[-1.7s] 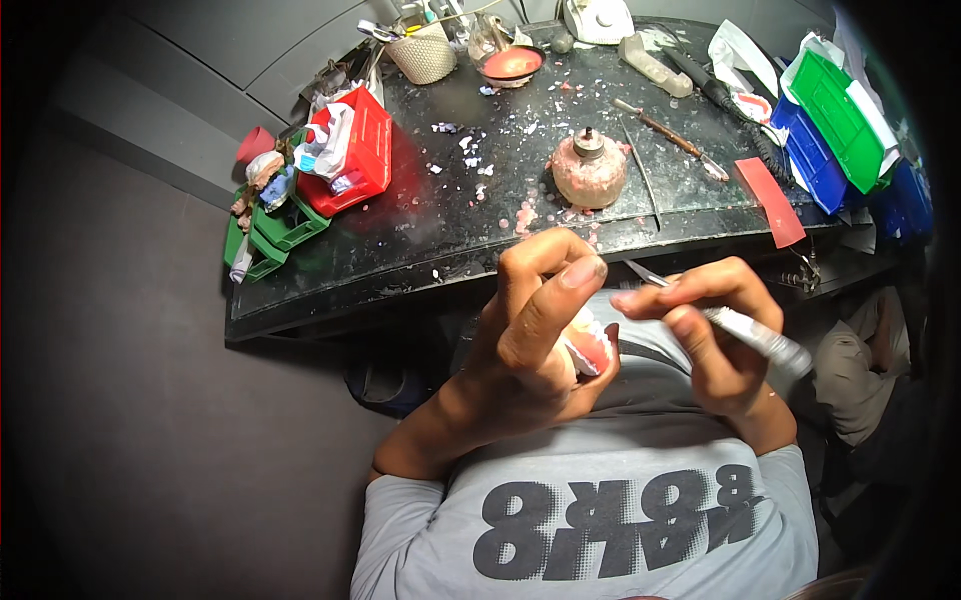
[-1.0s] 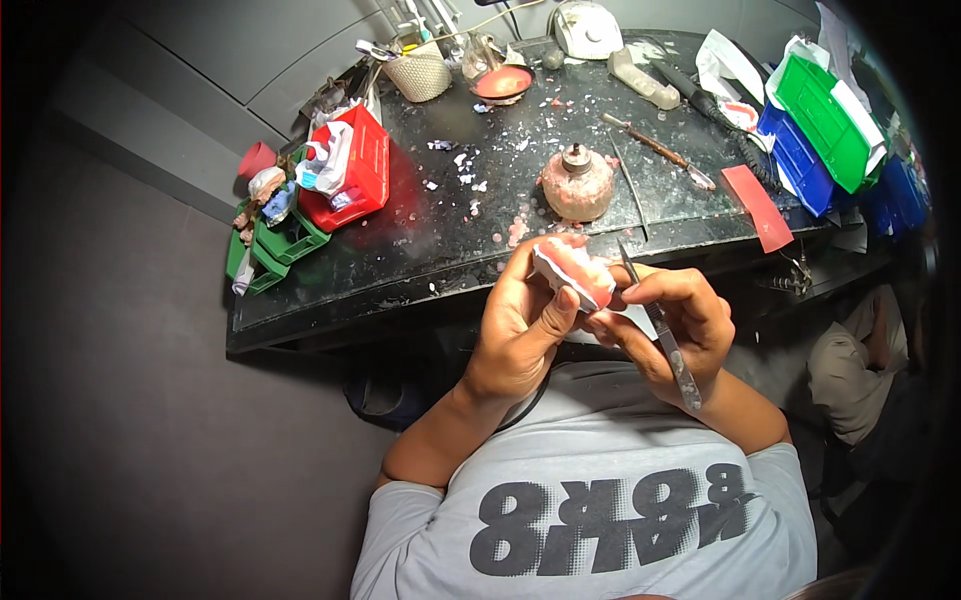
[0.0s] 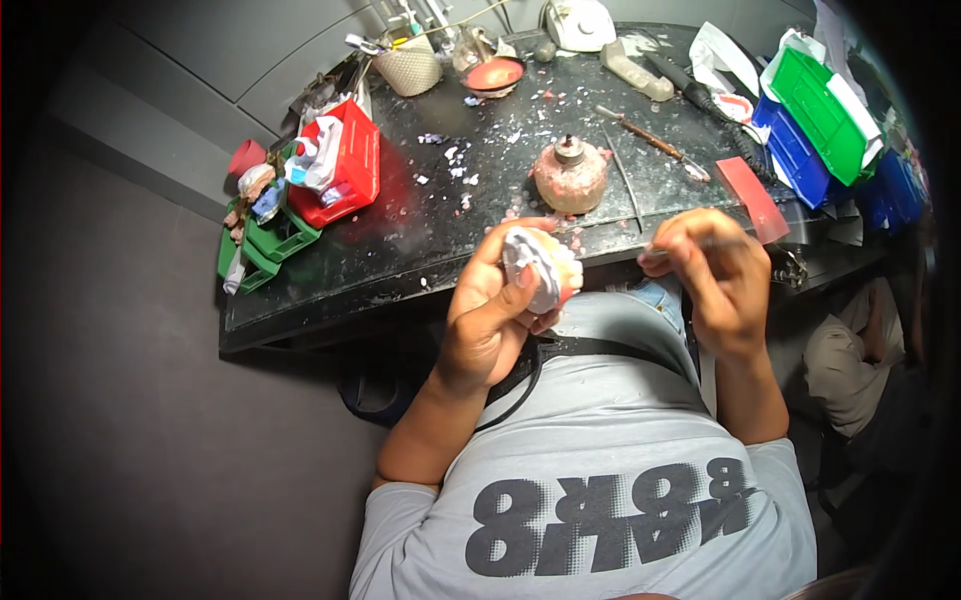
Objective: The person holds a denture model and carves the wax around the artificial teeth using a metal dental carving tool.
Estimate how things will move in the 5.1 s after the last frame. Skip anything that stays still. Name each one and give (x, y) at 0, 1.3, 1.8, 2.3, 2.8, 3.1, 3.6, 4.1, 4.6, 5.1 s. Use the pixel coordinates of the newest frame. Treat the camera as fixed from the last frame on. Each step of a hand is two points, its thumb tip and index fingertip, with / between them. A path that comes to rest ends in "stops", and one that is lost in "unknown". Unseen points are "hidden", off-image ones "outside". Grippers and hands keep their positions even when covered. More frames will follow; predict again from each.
pink wax denture on plaster model: (541, 270) (459, 113) (474, 151) (473, 232) (479, 251) (482, 248) (485, 245) (489, 248) (491, 256) (505, 265)
flat metal carving tool: (694, 246) (635, 192) (635, 192) (635, 192) (635, 190) (650, 191) (653, 184) (669, 174) (754, 169) (652, 307)
wooden-handled wax knife: (652, 139) (635, 123) (641, 124) stops
wax melting ladle on plaster base: (486, 66) (496, 72) (527, 103) stops
left hand: (525, 257)/(543, 215) (430, 88)/(479, 81) (452, 130)/(496, 112) (438, 229)/(479, 167) (445, 256)/(484, 184) (459, 258)/(479, 183) (495, 271)/(441, 170) (506, 273)/(444, 171) (517, 277)/(473, 229) (538, 285)/(493, 250)
right hand: (670, 232)/(661, 247) (650, 127)/(636, 110) (645, 132)/(646, 118) (632, 173)/(643, 152) (641, 209)/(658, 193) (657, 201)/(664, 186) (667, 193)/(673, 184) (681, 182)/(688, 181) (713, 176)/(710, 172) (581, 285)/(588, 258)

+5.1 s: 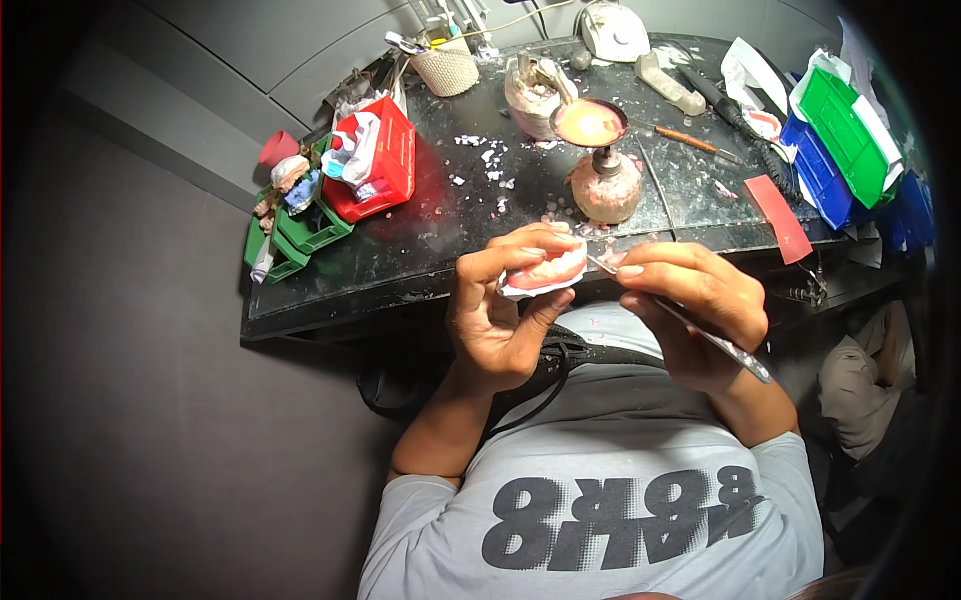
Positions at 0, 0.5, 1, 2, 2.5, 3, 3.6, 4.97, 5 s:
pink wax denture on plaster model: (545, 268) (548, 274) (549, 273) (550, 273) (554, 272) (551, 277) (537, 255) (513, 233) (512, 232)
flat metal carving tool: (683, 318) (666, 331) (668, 337) (678, 314) (724, 310) (661, 345) (746, 251) (680, 218) (680, 218)
right hand: (617, 293)/(627, 267) (614, 296)/(616, 273) (604, 301)/(604, 279) (610, 302)/(608, 280) (646, 305)/(650, 295) (598, 309)/(596, 284) (704, 220)/(696, 204) (680, 133)/(684, 125) (678, 133)/(680, 124)

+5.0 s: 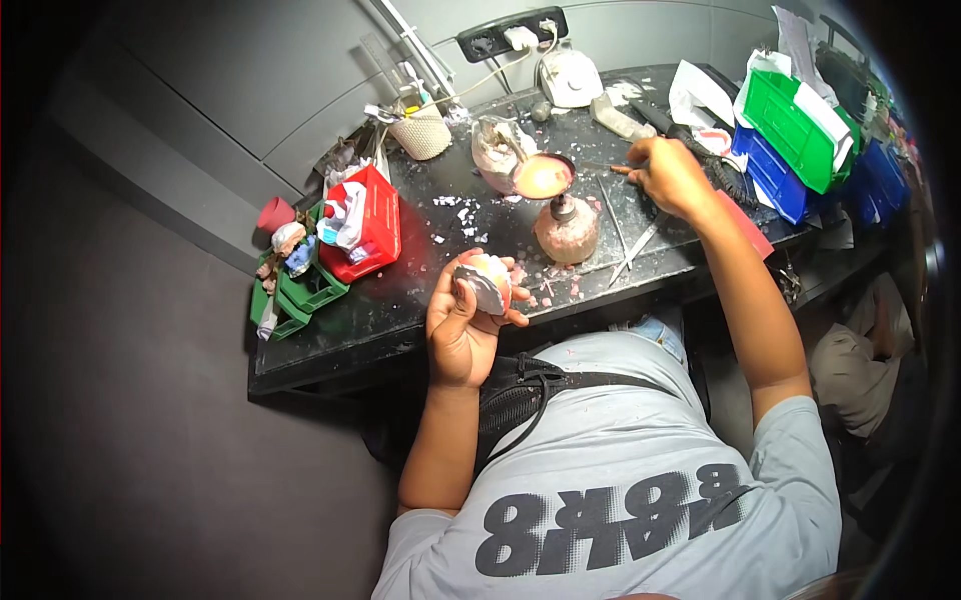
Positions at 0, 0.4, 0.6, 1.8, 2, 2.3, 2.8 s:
pink wax denture on plaster model: (485, 282) (516, 284) (519, 288) (510, 282) (509, 280) (489, 267) (490, 272)
wooden-handled wax knife: (637, 172) (673, 143) (652, 154) (711, 149) (701, 154) (675, 149) (663, 175)
left hand: (462, 278)/(480, 245) (490, 270)/(514, 242) (497, 276)/(519, 246) (497, 288)/(472, 221) (487, 278)/(479, 221) (454, 251)/(476, 213) (454, 249)/(499, 229)
right hand: (634, 166)/(635, 156) (655, 131)/(653, 119) (660, 145)/(654, 135) (705, 143)/(678, 128) (698, 137)/(670, 135) (673, 137)/(654, 140) (675, 167)/(652, 162)

